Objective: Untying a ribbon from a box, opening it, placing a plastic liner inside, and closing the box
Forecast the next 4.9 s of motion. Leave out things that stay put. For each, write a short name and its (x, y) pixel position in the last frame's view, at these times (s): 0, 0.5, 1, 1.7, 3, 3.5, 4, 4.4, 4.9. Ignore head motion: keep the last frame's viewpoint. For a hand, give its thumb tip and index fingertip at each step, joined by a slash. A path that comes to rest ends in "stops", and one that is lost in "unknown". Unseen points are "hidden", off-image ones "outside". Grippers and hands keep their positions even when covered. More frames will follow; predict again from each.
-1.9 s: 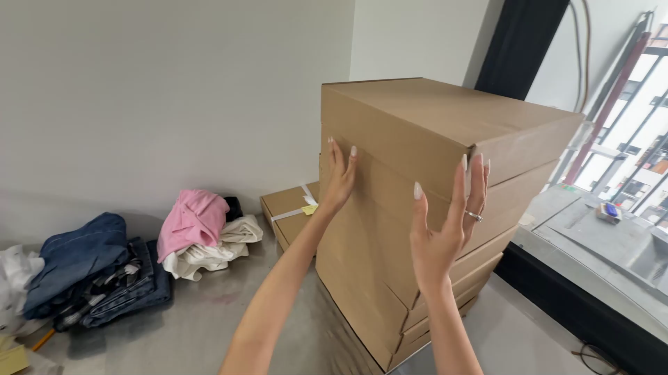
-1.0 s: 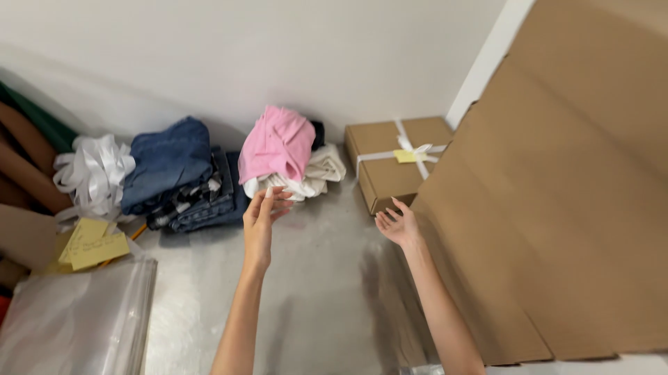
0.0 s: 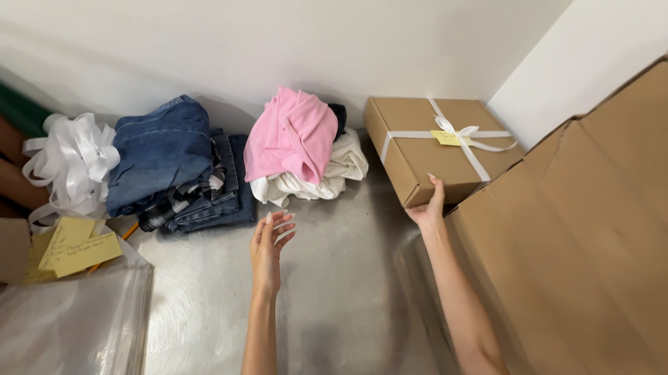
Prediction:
brown cardboard mailer box: (438, 148) (434, 85) (304, 257) (308, 372) (289, 345) stops
white ribbon: (459, 135) (459, 135) (459, 135) (459, 135) (307, 304) stops
yellow paper note: (447, 138) (447, 138) (447, 138) (447, 138) (291, 328) (285, 341) (285, 341) (280, 346) (275, 358)
left hand: (269, 216)/(283, 215) (263, 243)/(269, 226) outside/(257, 345) outside (279, 324)/(272, 322) (264, 321)/(260, 320) (269, 332)/(267, 337) (253, 345)/(257, 347) (253, 344)/(253, 353)
right hand: (432, 171)/(419, 181) (399, 194)/(384, 181) (372, 359)/(373, 321) (383, 342)/(406, 306) (308, 322)/(310, 314) (313, 314)/(320, 309) stops

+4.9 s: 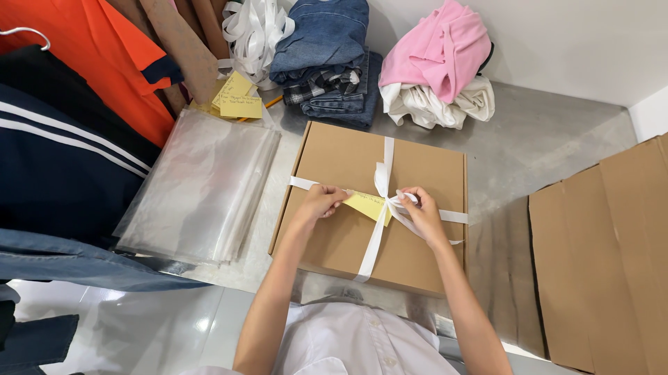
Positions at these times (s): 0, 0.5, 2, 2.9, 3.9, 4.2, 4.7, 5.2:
white ribbon: (387, 201) (388, 203) (388, 198) (377, 198) (387, 194) (378, 192) (368, 193) (388, 192)
yellow paper note: (365, 205) (345, 183) (247, 95) stops
left hand: (346, 196)/(344, 202) (321, 172)/(320, 176) (374, 163)/(373, 160) (374, 186)/(371, 189) (381, 174)/(381, 176) (350, 162)/(352, 164) (284, 142)/(293, 146) (376, 188)/(367, 192)
right hand: (399, 195)/(401, 196) (399, 195)/(400, 195) (405, 184)/(408, 176) (403, 203)/(408, 194) (411, 184)/(411, 192) (410, 191)/(410, 196) (464, 177)/(460, 177) (418, 187)/(418, 174)

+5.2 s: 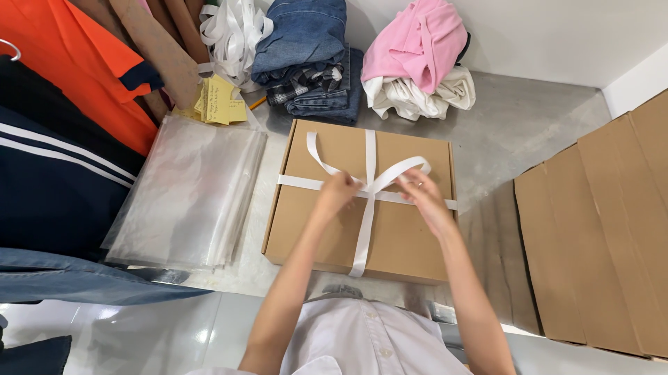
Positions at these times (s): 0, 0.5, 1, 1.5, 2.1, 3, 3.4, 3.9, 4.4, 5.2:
brown cardboard mailer box: (363, 200) (363, 200) (363, 200) (363, 200) (363, 200) (360, 193) (388, 172) (474, 107) (463, 111) (413, 153)
white ribbon: (372, 189) (367, 183) (359, 189) (366, 191) (360, 196) (364, 265) (364, 265) (380, 234) (384, 218) (316, 184)
left hand: (362, 186)/(354, 191) (378, 190)/(371, 192) (305, 159)/(290, 143) (352, 189)/(331, 184) (285, 169)/(277, 180) (284, 209)/(271, 223) (285, 176)/(284, 199) (362, 203)/(352, 197) (370, 214)/(368, 199) (309, 117)/(319, 108)
right hand: (402, 182)/(402, 169) (387, 150)/(375, 154) (421, 155)/(423, 144) (403, 194)/(412, 200) (455, 177)/(460, 196) (443, 195)/(442, 212) (475, 196)/(465, 194) (520, 181)/(505, 171) (513, 186)/(495, 179) (489, 195)/(479, 193)

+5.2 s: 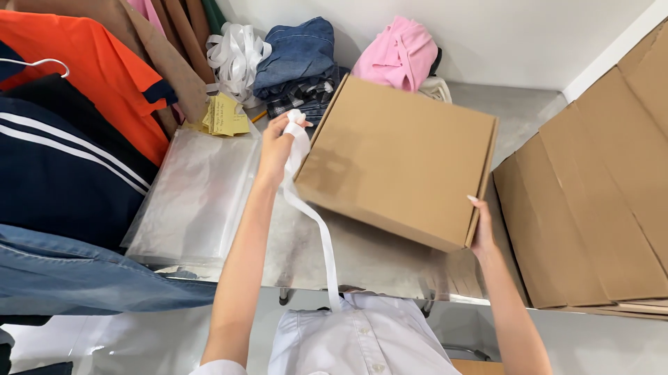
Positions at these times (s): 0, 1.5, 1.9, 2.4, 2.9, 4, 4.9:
brown cardboard mailer box: (397, 161) (377, 183) stops
white ribbon: (295, 161) (292, 175) (268, 137) (202, 40) outside (222, 33) (231, 56)
left hand: (296, 131)/(305, 122) (258, 149)/(265, 144) (283, 159)/(284, 154) (225, 61)/(231, 70) outside (211, 45)/(219, 41) (269, 204)/(267, 202)
right hand: (468, 194)/(461, 195) (308, 169)/(304, 161) (275, 115)/(278, 126) (238, 61)/(241, 57) (221, 24)/(228, 22) (277, 46)/(269, 36) (465, 230)/(471, 221)

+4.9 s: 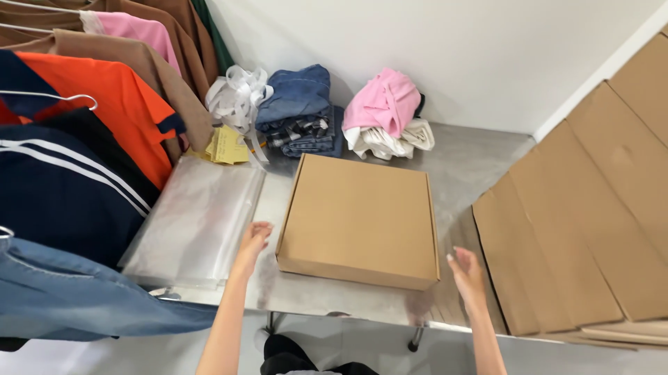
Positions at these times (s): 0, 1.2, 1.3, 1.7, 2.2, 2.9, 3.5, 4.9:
brown cardboard mailer box: (359, 221) (367, 228) (369, 229) (380, 197) (381, 150) stops
clear plastic zip bag: hidden hidden hidden (364, 209) (364, 209) (364, 209) (361, 216) (392, 159)
colorful patterned garment: hidden hidden hidden (372, 208) (372, 208) (372, 208) (366, 215) (363, 187)
left hand: (270, 227)/(268, 225) (287, 234)/(279, 267) (290, 203)/(288, 224) (288, 127)/(301, 141) (303, 134)/(315, 139) (320, 194)/(320, 195) (326, 215)/(323, 214) (317, 140)/(314, 109)
right hand: (450, 257)/(456, 248) (448, 259)/(453, 274) (470, 223)/(477, 227) (495, 165)/(492, 161) (469, 175)/(466, 173) (409, 240)/(411, 232) (398, 236)/(407, 221) (475, 153)/(484, 150)

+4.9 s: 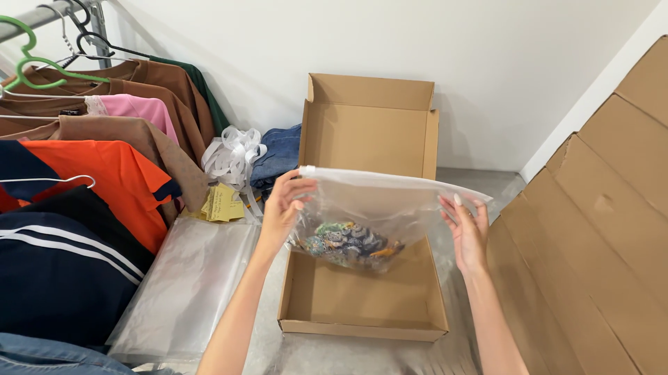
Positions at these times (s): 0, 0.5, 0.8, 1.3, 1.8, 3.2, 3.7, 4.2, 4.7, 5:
clear plastic zip bag: (376, 217) (369, 223) (380, 231) (368, 234) (360, 232) (354, 230) (346, 237) (398, 230) (346, 226) (291, 217)
colorful patterned garment: (351, 244) (349, 247) (350, 253) (347, 254) (343, 246) (350, 239) (348, 250) (358, 231) (402, 232) (441, 218)
left hand: (304, 200)/(301, 168) (328, 198)/(324, 193) (347, 210)/(348, 214) (344, 208)/(349, 224) (275, 201)/(288, 215) (312, 214)/(321, 200) (309, 216)/(315, 208) (325, 225)/(306, 211) (272, 211)/(278, 215) (212, 219)/(214, 222)
right hand: (457, 200)/(465, 196) (388, 225)/(429, 187) (347, 219)/(348, 203) (346, 212)/(351, 216) (453, 229)/(455, 235) (358, 234)/(357, 235) (339, 261)/(334, 247) (360, 224)/(359, 232) (407, 227)/(414, 228) (445, 216)/(462, 220)

